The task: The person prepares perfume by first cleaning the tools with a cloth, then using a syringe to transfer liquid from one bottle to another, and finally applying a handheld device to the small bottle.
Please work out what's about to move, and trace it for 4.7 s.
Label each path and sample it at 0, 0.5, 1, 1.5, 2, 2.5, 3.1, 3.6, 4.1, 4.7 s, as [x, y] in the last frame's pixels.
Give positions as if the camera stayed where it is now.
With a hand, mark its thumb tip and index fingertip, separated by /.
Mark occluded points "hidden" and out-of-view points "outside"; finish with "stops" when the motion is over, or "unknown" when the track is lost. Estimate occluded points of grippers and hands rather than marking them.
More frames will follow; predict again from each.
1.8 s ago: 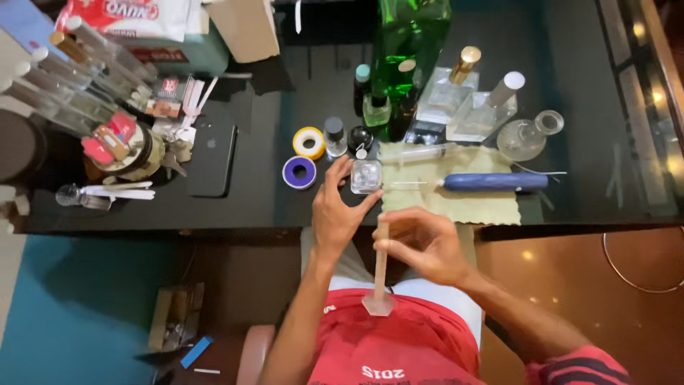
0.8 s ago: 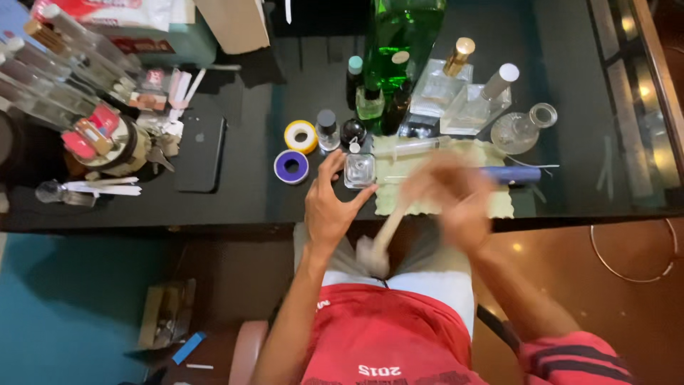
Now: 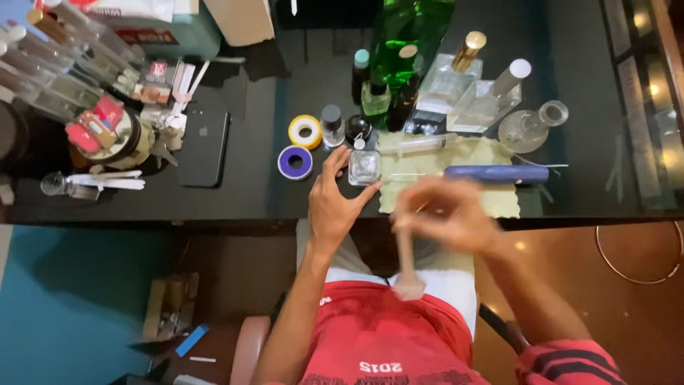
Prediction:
translucent plastic graduated cylinder: [405, 251] [397, 249] [414, 200] [424, 192] [426, 192] [417, 201] [388, 234] [411, 195] [419, 197] [397, 226]
right hand: [419, 191]/[421, 169] [412, 211]/[415, 183] [423, 179]/[431, 162] [429, 176]/[428, 162] [427, 181]/[434, 162] [427, 184]/[441, 162] [403, 201]/[409, 172] [425, 176]/[427, 160] [416, 180]/[424, 158] [412, 197]/[422, 168]

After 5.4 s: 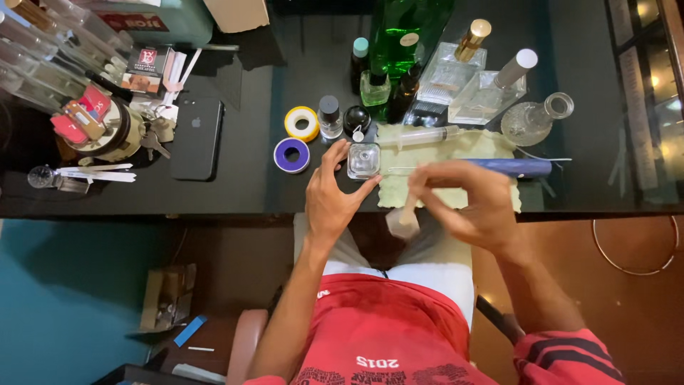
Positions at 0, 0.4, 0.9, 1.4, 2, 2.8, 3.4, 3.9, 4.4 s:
translucent plastic graduated cylinder: [411, 201] [417, 218] [428, 178] [419, 182] [410, 202] [429, 185] [398, 236] [393, 231] [396, 225]
right hand: [413, 201]/[417, 181] [456, 171]/[466, 161] [428, 174]/[429, 160] [430, 159]/[426, 146] [426, 175]/[434, 151] [449, 163]/[462, 143] [418, 182]/[418, 162] [408, 194]/[412, 174] [407, 193]/[414, 171]

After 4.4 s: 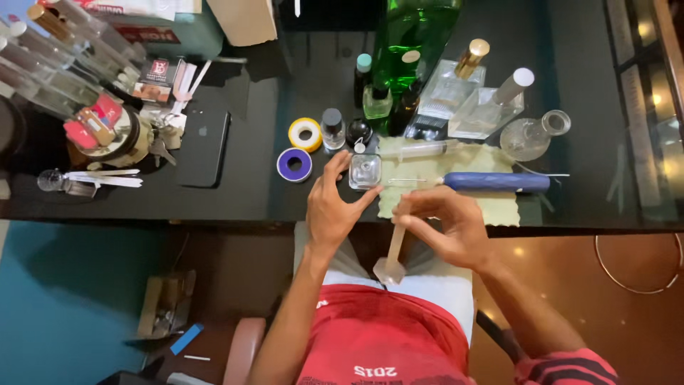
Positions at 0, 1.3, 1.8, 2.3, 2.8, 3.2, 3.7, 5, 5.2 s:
translucent plastic graduated cylinder: [398, 237] [416, 158] stops
right hand: [409, 206]/[417, 185] [394, 160]/[386, 153] [390, 162]/[382, 159] stops

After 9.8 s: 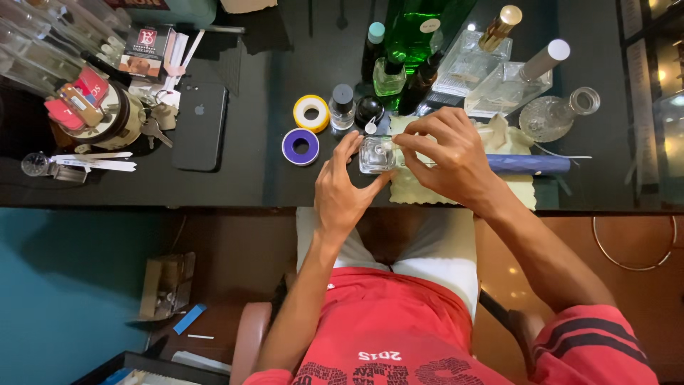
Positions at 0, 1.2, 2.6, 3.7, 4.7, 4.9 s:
translucent plastic graduated cylinder: [438, 138] [442, 98] [468, 70] hidden [469, 71] [469, 71]
small amber glass bottle: [416, 92] [416, 92] [416, 92] [423, 99] [385, 205] [378, 207]
black dropper cap with glass pipette: [433, 63] [433, 63] [433, 63] hidden [407, 192] [403, 195]
left hand: [393, 172]/[355, 129] [393, 172]/[353, 130] [392, 172]/[354, 132] [398, 172]/[356, 134] [401, 206]/[394, 192] [393, 212]/[382, 209]
right hand: [410, 139]/[397, 142] [395, 137]/[387, 143] [454, 68]/[497, 42] [429, 85]/[429, 63] [393, 203]/[392, 182] [385, 208]/[387, 188]

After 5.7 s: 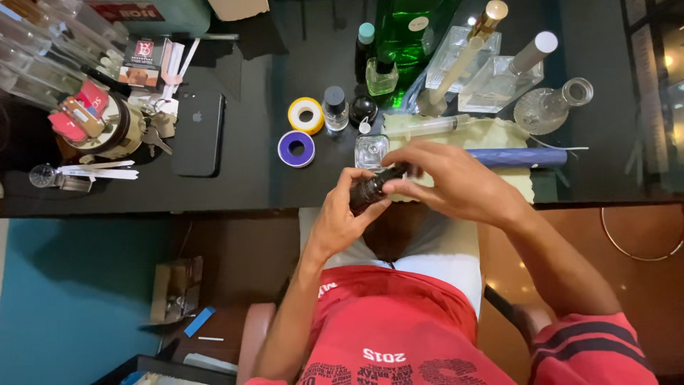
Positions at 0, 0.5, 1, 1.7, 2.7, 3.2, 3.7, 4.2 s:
small amber glass bottle: [366, 194] [366, 192] [360, 186] [359, 180] [347, 172] stops
black dropper cap with glass pipette: [394, 173] [404, 166] [390, 169] [416, 138] [422, 117] stops
left hand: [387, 203]/[371, 178] [387, 202]/[376, 171] [372, 187]/[373, 169] [362, 184]/[365, 165] [344, 176]/[352, 159] stops
right hand: [387, 185]/[377, 168] [411, 174]/[404, 151] [397, 166]/[399, 158] [423, 134]/[421, 127] [434, 112]/[431, 106] stops

